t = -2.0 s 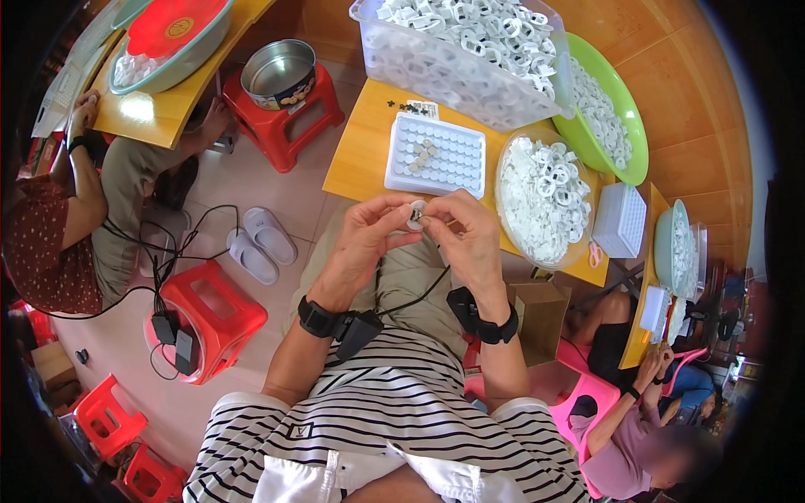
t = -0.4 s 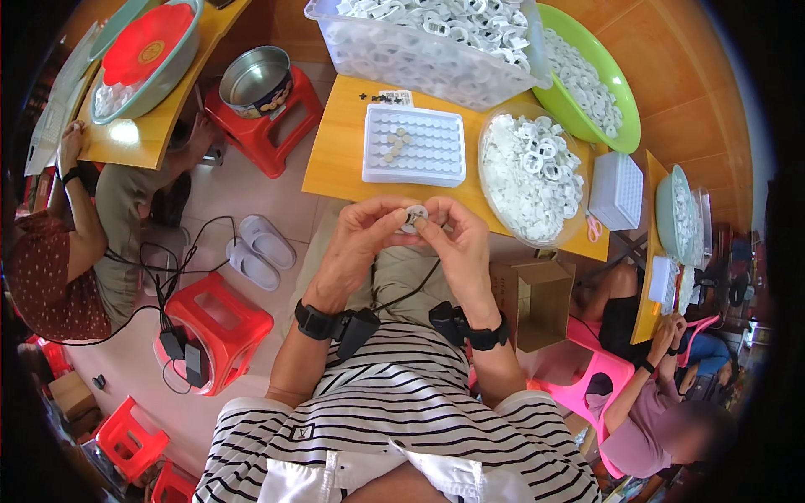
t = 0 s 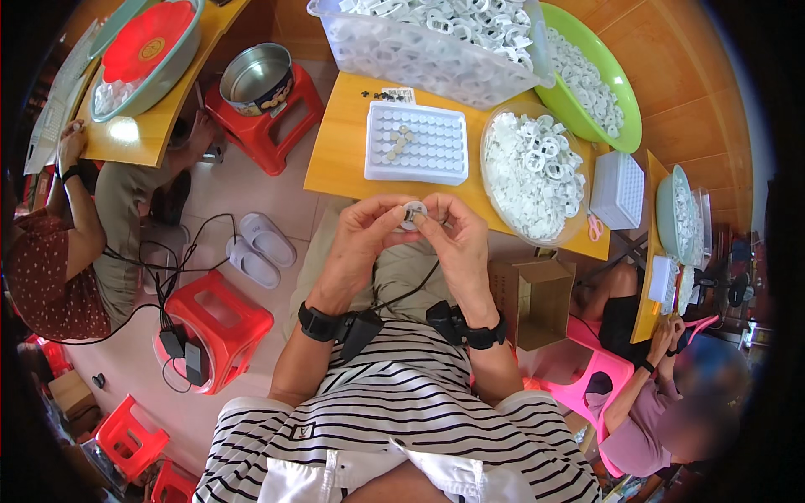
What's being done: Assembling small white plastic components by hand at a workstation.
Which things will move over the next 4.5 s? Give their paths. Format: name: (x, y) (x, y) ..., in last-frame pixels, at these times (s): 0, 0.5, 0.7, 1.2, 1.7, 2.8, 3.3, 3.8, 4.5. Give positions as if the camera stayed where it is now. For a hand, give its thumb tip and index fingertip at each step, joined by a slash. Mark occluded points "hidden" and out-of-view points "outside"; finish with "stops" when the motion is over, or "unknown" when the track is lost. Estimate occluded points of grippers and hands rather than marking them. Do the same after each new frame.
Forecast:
white round plastic housing: (413, 215) (420, 214) (410, 216) (322, 129) (220, 38) (399, 200) (445, 204) (451, 216) (443, 220)
small white plastic cover: hidden hidden hidden hidden hidden (534, 205) (533, 200) (460, 220) (446, 222)
right hand: (418, 216)/(421, 207) (426, 213)/(427, 206) (417, 214)/(420, 203) (331, 380)/(323, 368) (320, 353)/(299, 328) (540, 206)/(541, 205) (538, 205)/(542, 193) (468, 224)/(470, 209) (456, 225)/(456, 213)

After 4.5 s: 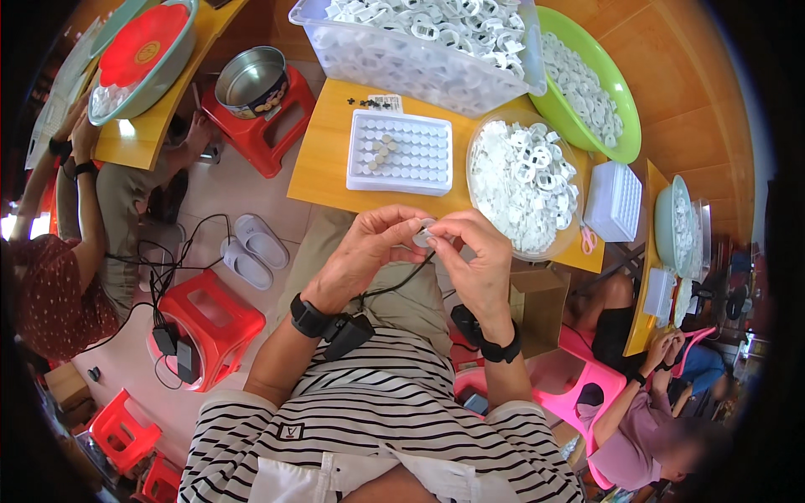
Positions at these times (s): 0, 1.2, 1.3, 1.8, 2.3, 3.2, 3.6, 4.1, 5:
white round plastic housing: (424, 233) (428, 232) (430, 236) (428, 231) (425, 233) (417, 230) (421, 231) (419, 231) (401, 221)
left hand: (415, 219)/(430, 218) (420, 223)/(436, 220) (421, 225)/(436, 220) (423, 226)/(433, 220) (429, 233)/(432, 223) (406, 221)/(422, 216) (409, 225)/(424, 218) (406, 228)/(419, 219) (391, 228)/(402, 214)
right hand: (437, 238)/(436, 226) (440, 241)/(444, 232) (442, 242)/(446, 232) (437, 236)/(448, 222) (432, 236)/(437, 230) (425, 232)/(431, 219) (422, 237)/(431, 219) (421, 235)/(428, 220) (412, 235)/(417, 219)

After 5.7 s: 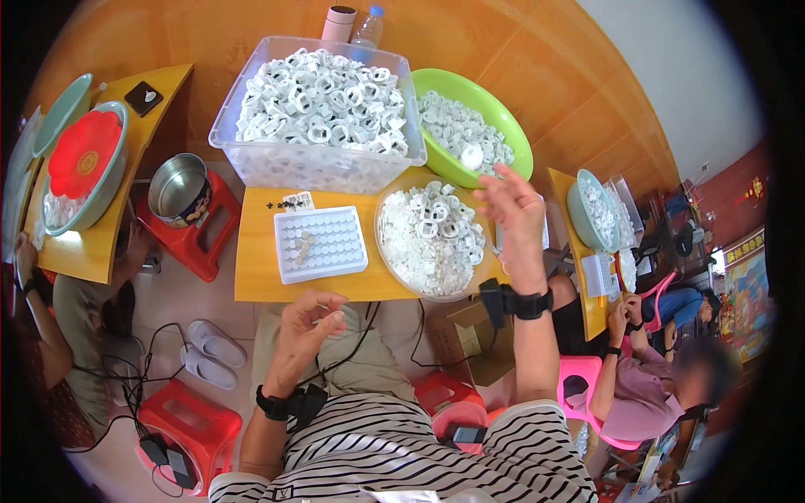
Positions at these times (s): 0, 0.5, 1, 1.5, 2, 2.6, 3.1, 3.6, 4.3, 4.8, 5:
white round plastic housing: hidden (435, 227) (398, 271) (360, 323) (333, 318) (304, 300) (311, 303) (312, 304) stops
silver button battery: hidden hidden hidden hidden hidden (313, 239) (311, 302) (312, 304) (314, 308) hidden hidden
left hand: (339, 315)/(342, 302) (322, 313)/(328, 308) (336, 310)/(344, 300) (339, 310)/(356, 303) (320, 315)/(336, 304) (288, 303)/(300, 286) (299, 304)/(307, 290) (301, 305)/(308, 291) (303, 308)/(310, 296) stops
right hand: (485, 192)/(482, 178) (437, 230)/(439, 220) (407, 271)/(405, 262) (367, 310)/(356, 304) (339, 277)/(334, 271) (319, 239)/(320, 234) (323, 299)/(319, 294) (328, 304)/(319, 296) (331, 309)/(323, 300) (335, 307)/(327, 298) (337, 312)/(325, 301)

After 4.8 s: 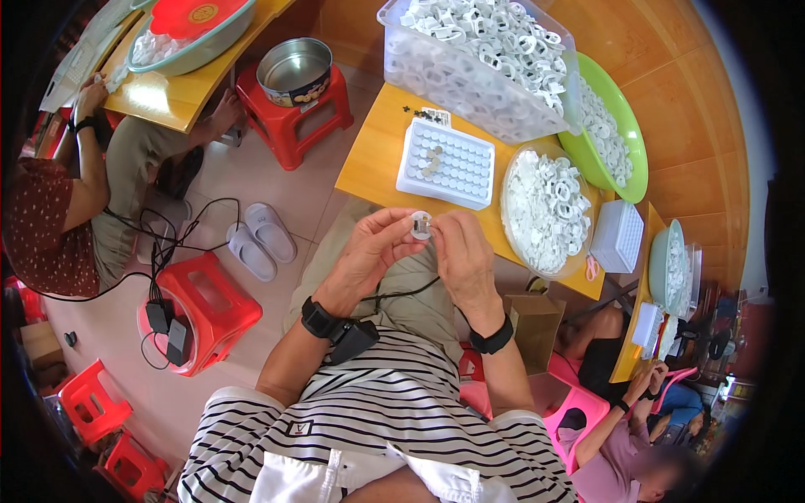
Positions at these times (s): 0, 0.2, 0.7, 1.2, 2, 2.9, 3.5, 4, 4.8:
silver button battery: hidden hidden hidden hidden (436, 161) (430, 221) (422, 233) hidden hidden
left hand: (407, 219)/(419, 213) (409, 220)/(421, 214) (411, 224)/(421, 219) (412, 225)/(422, 223) (394, 215)/(406, 205) (407, 219)/(418, 212) (413, 226)/(421, 222) (420, 232)/(431, 223) (417, 232)/(428, 227)
right hand: (440, 234)/(441, 220) (440, 240)/(436, 222) (435, 244)/(428, 225) (434, 235)/(432, 229) (445, 161)/(443, 156) (438, 225)/(438, 216) (432, 239)/(428, 223) (434, 240)/(436, 232) (426, 236)/(432, 231)

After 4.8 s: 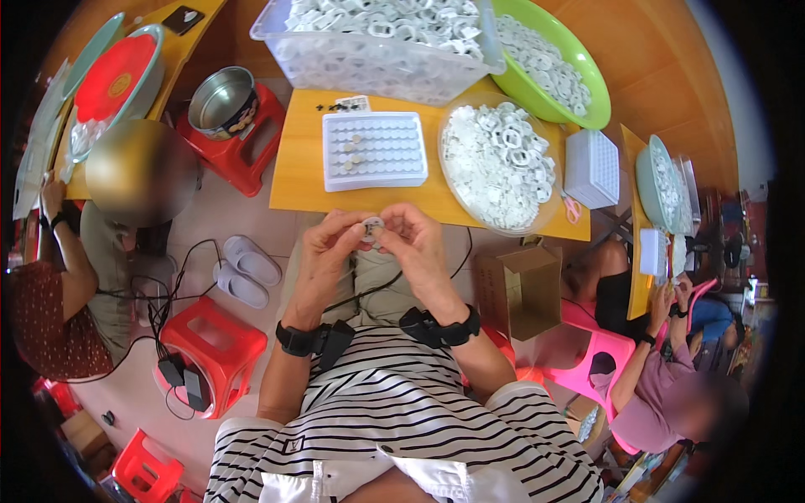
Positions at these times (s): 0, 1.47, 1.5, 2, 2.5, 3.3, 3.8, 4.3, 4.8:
white round plastic housing: (372, 230) (360, 227) (356, 224) (409, 218) (437, 212) (428, 216) (423, 220) (408, 222) (405, 225)
left hand: (362, 228)/(374, 219) (343, 222)/(356, 209) (339, 220)/(353, 208) (393, 209)/(407, 202) (432, 209)/(440, 198) (421, 213)/(432, 202) (406, 207)/(425, 203) (392, 207)/(412, 203) (389, 210)/(408, 206)
right hand: (374, 229)/(379, 222) (413, 220)/(415, 212) (430, 220)/(431, 212) (457, 222)/(458, 207) (437, 219)/(446, 212) (431, 223)/(440, 216) (439, 224)/(443, 209) (492, 208)/(494, 197) (493, 199)/(495, 192)

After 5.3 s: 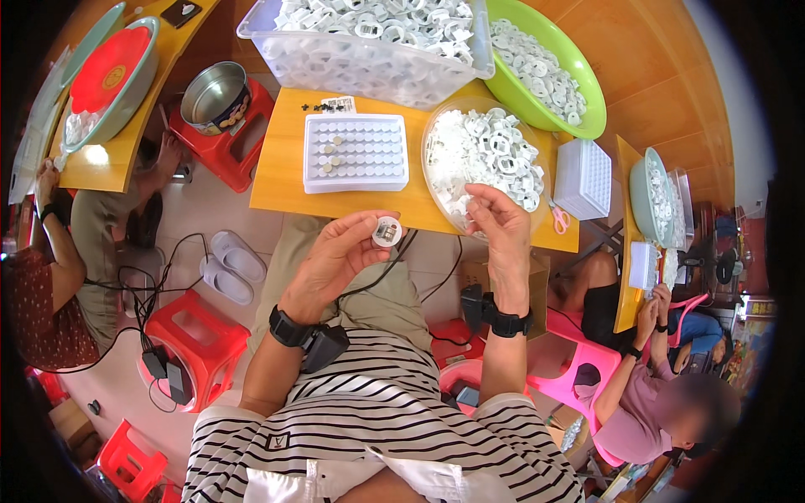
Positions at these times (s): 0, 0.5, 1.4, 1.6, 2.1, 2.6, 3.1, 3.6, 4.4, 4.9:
white round plastic housing: (387, 231) (385, 232) (382, 229) (382, 231) (382, 239) (383, 242) (381, 236) (379, 236) (370, 235) (372, 229)
small white plastic cover: (467, 201) (479, 193) (467, 201) (413, 229) (379, 244) hidden hidden hidden hidden hidden
left hand: (369, 217)/(390, 215) (369, 219)/(388, 216) (363, 214)/(386, 213) (363, 217)/(382, 215) (371, 226)/(387, 220) (374, 231)/(390, 221) (376, 231)/(386, 224) (377, 233)/(382, 223) (371, 230)/(372, 226) (367, 239)/(374, 213)
right hand: (470, 203)/(468, 193) (486, 195)/(485, 186) (476, 205)/(476, 190) (423, 232)/(419, 215) (395, 241)/(387, 230) (395, 237)/(389, 231) (398, 242)/(404, 224) (389, 236)/(392, 231) (378, 233)/(380, 229) (380, 235)/(385, 216)

